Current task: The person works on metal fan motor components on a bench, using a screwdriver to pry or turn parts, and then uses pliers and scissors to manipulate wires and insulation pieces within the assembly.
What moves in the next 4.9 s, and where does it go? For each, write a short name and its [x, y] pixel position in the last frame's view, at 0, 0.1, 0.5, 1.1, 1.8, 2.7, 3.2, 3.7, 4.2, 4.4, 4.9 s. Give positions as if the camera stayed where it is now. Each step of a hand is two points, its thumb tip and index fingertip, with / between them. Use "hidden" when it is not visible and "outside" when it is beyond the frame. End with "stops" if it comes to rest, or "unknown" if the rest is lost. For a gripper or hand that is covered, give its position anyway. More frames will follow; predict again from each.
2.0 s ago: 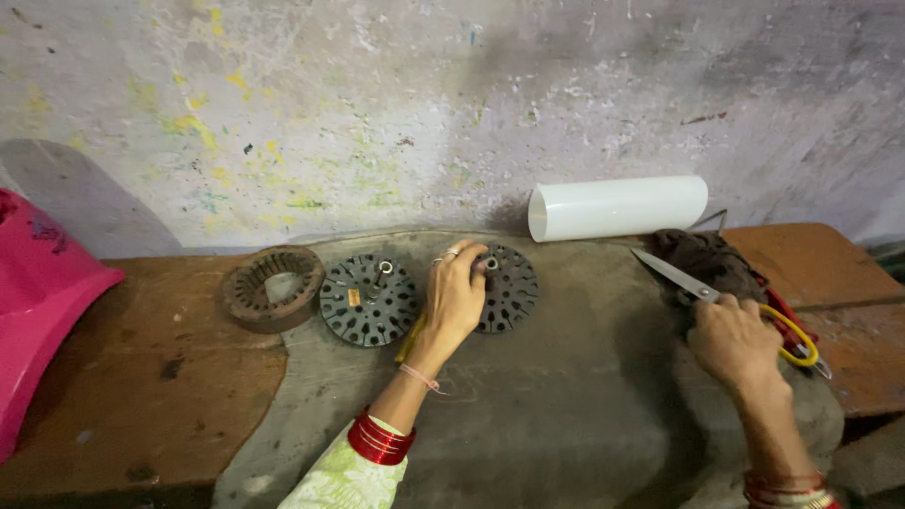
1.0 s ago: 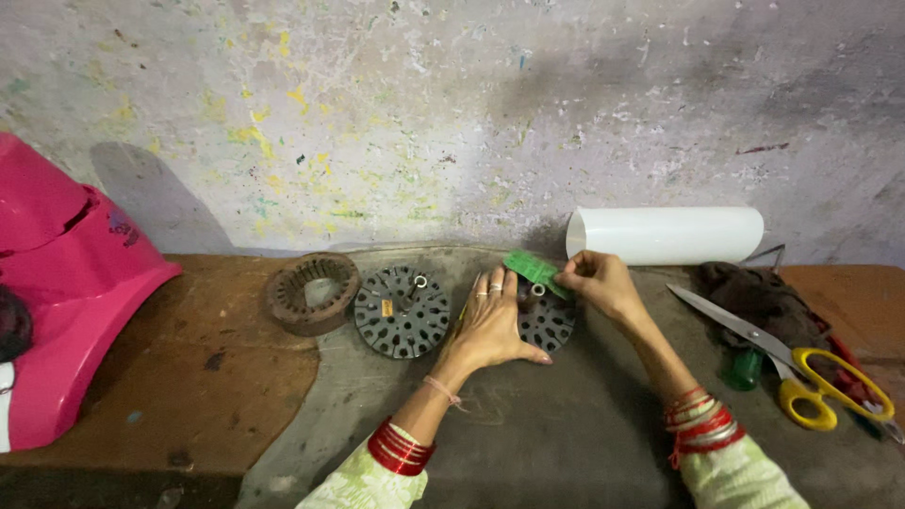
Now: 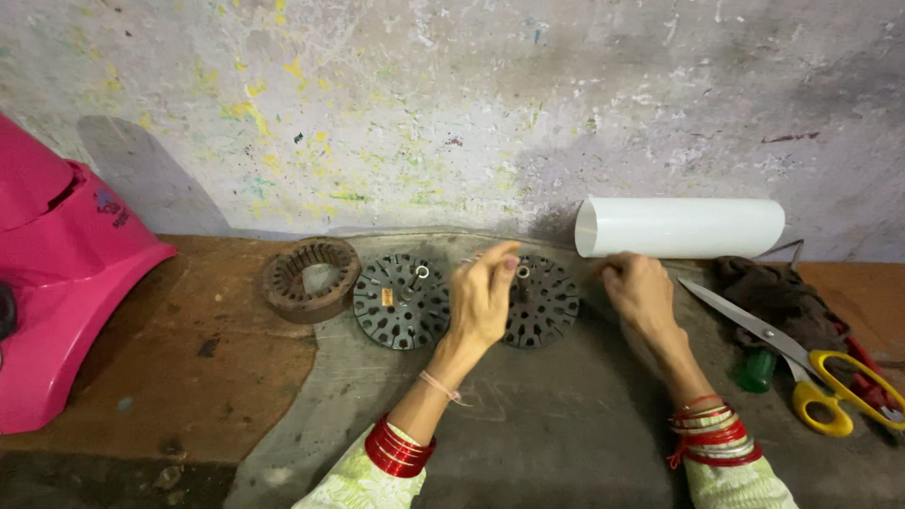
slotted stator disc with shaft and copper remnants: [402, 301] [402, 301] [402, 301] [410, 297] [495, 276] stops
bare slotted stator disc with shaft: [536, 301] [536, 301] [526, 304] [572, 291] [586, 288] [594, 297] stops
yellow screwdriver: [452, 344] [452, 344] [452, 344] [452, 344] [452, 344] [452, 344] [477, 328] [416, 278] [401, 297] stops
left hand: [510, 257]/[517, 245] [507, 256]/[511, 248] [431, 263]/[404, 233] [421, 270]/[412, 282] [515, 239]/[498, 243] [470, 235]/[474, 219] [480, 338]/[449, 295] [420, 295]/[399, 277] [485, 288]/[456, 253] [486, 292]/[455, 253] [476, 292]/[454, 258]
right hand: [611, 269]/[600, 265] [604, 260]/[594, 254] [529, 307]/[542, 283] [570, 279]/[586, 270] [590, 277]/[602, 267] [597, 278]/[604, 265] [591, 275]/[599, 268] [597, 286]/[602, 267] [650, 229]/[643, 239] [651, 229]/[656, 226] [848, 286]/[863, 263]

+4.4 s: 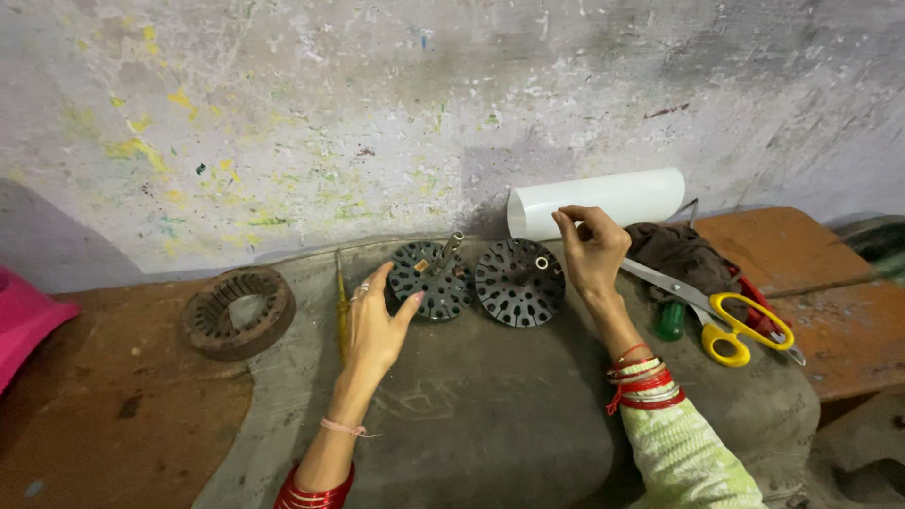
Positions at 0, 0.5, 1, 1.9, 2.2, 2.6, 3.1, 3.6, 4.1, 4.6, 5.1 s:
red-handled cutting pliers: [755, 300] [755, 300] [737, 273] [761, 213] [787, 224] [744, 241] [465, 312] [456, 323] [461, 324] [454, 323] [449, 324]
dark brown rag: [679, 259] [679, 259] [679, 259] [656, 266] [654, 268] [647, 268] [640, 292] [640, 292] [639, 292] [653, 281] [709, 267]
left hand: [419, 295]/[385, 262] [412, 297]/[385, 266] [408, 302]/[382, 270] [397, 310]/[368, 269] [388, 294]/[362, 260] [430, 296]/[427, 314] [437, 308]/[487, 319] [461, 312]/[483, 327] [470, 346]/[491, 313] [466, 326]/[484, 308] [465, 326]/[482, 311]
right hand: [561, 212]/[566, 210] [736, 239]/[744, 218] [750, 281]/[767, 277] [776, 232]/[765, 225] [782, 236]/[772, 233] [756, 231]/[751, 233] [451, 394]/[452, 387] [512, 357]/[504, 312] [574, 370]/[564, 355] [612, 310]/[625, 242] [751, 239]/[741, 225]

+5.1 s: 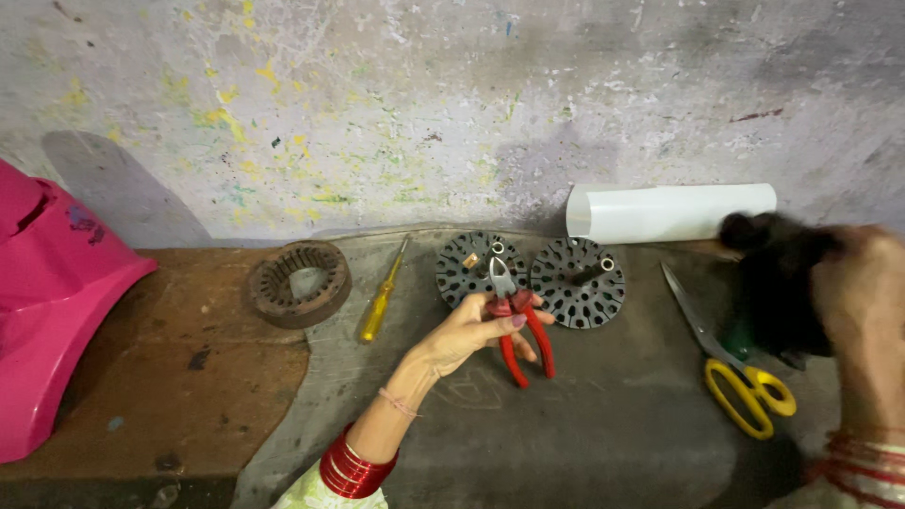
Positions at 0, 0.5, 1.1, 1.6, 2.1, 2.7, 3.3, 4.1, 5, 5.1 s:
slotted stator disc with shaft and copper remnants: [479, 270] [479, 270] [479, 270] [479, 270] [479, 270] [479, 270] [490, 285] [492, 279] [458, 263] [457, 262]
bare slotted stator disc with shaft: [578, 283] [578, 283] [600, 282] [648, 282] stops
red-handled cutting pliers: [515, 314] [518, 313] [520, 310] [523, 312] [504, 286] [586, 249] [564, 282] [572, 279] [526, 314] [532, 317]
dark brown rag: [785, 283] [785, 305] stops
left hand: [520, 319]/[536, 305] [520, 334]/[533, 300] [523, 338]/[533, 296] [521, 331]/[531, 295] [507, 318]/[505, 286] [449, 267]/[423, 244] [486, 334]/[461, 224] [467, 264]/[454, 256] [437, 253]/[433, 246] [436, 253]/[432, 245]
right hand: [837, 257]/[826, 241] [606, 287]/[610, 249] [607, 270]/[619, 256] [665, 238]/[724, 222] [520, 344]/[535, 276] [572, 297]/[604, 234] [565, 305]/[545, 287] [572, 280]/[547, 284] [527, 316]/[527, 337] [529, 318]/[533, 345]

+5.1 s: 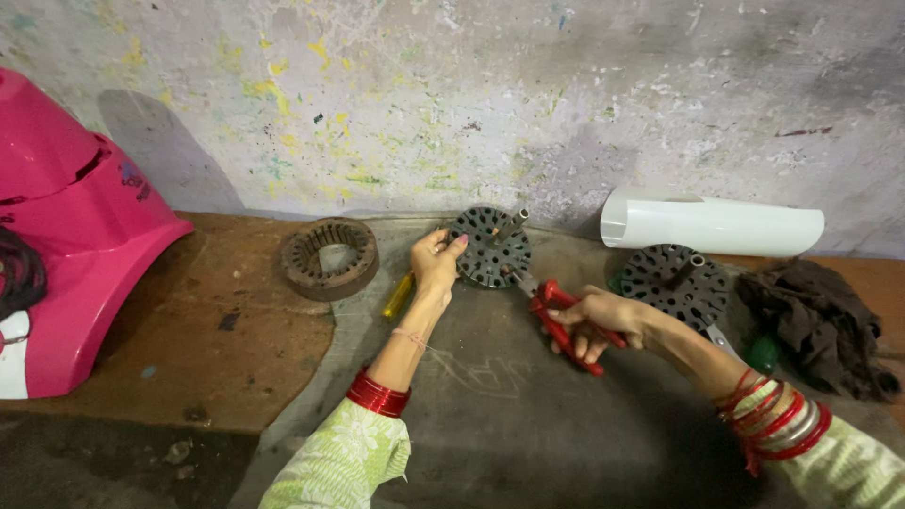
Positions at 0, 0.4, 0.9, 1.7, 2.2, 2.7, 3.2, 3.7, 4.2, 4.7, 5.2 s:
right hand: [554, 311]/[555, 338] [549, 304]/[549, 330] [548, 311]/[547, 324] [564, 326]/[543, 330] [560, 325]/[542, 328] [556, 326]/[542, 331] [545, 327]/[558, 328] [547, 339]/[554, 338] [563, 337]/[555, 342] [554, 327]/[549, 336] [552, 325]/[548, 334]

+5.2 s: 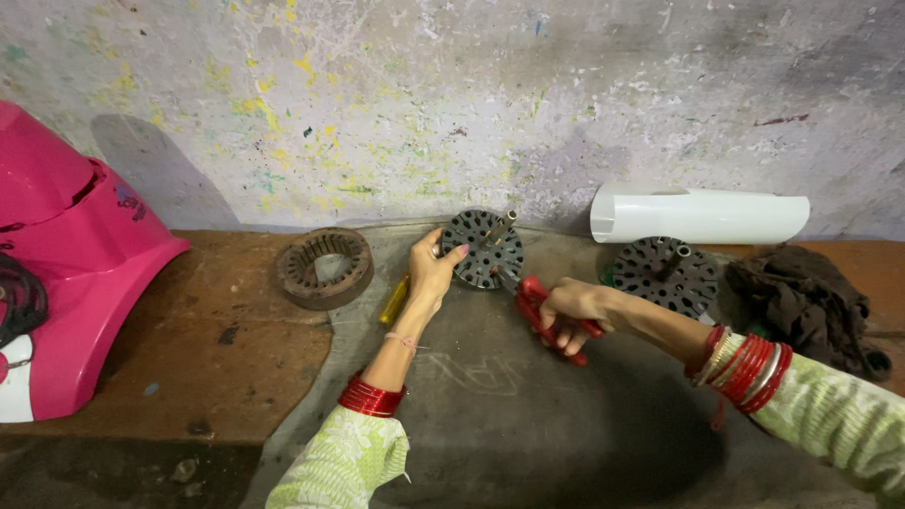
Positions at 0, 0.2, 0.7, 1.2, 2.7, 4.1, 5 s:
slotted stator disc with shaft and copper remnants: [482, 250] [482, 251] [482, 249] [483, 250] [488, 292] [475, 256] [481, 270]
red-handled cutting pliers: [537, 304] [536, 303] [535, 304] [536, 305] [550, 366] [539, 303] [549, 323]
left hand: [466, 248]/[458, 228] [466, 248]/[458, 228] [465, 248]/[457, 226] [465, 252]/[444, 229] [477, 327]/[458, 304] [470, 273]/[453, 254] [470, 289]/[457, 272]
right hand: [546, 322]/[543, 331] [544, 320]/[540, 328] [544, 324]/[537, 327] [538, 315]/[545, 329] [575, 382]/[557, 392] [560, 316]/[548, 328] [563, 323]/[552, 338]

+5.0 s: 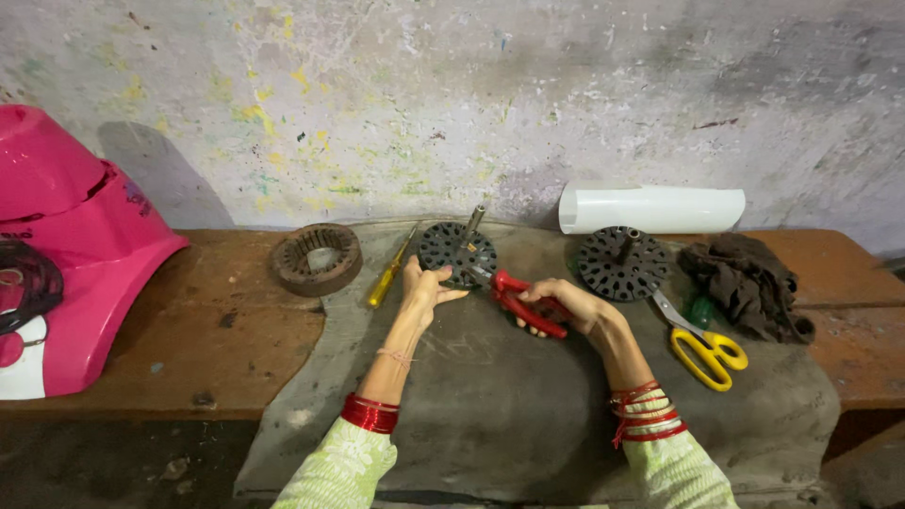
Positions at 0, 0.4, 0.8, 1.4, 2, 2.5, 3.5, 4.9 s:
slotted stator disc with shaft and copper remnants: [457, 254] [456, 253] [448, 257] [452, 257] [454, 254] [454, 256] [475, 236] [480, 236]
red-handled cutting pliers: [515, 294] [513, 294] [501, 304] [505, 305] [501, 307] [495, 304] [522, 278] [530, 276]
left hand: [447, 271]/[435, 257] [448, 270]/[409, 246] [454, 289]/[447, 263] [459, 290]/[456, 274] [448, 268]/[407, 252] [457, 268]/[441, 259] [476, 246]/[472, 234] [477, 251]/[466, 239]
right hand: [526, 293]/[518, 308] [524, 299]/[512, 289] [507, 327]/[517, 322] [517, 318]/[520, 329] [507, 324]/[512, 338] [506, 329]/[496, 333] [529, 298]/[525, 301] [531, 287]/[529, 283]

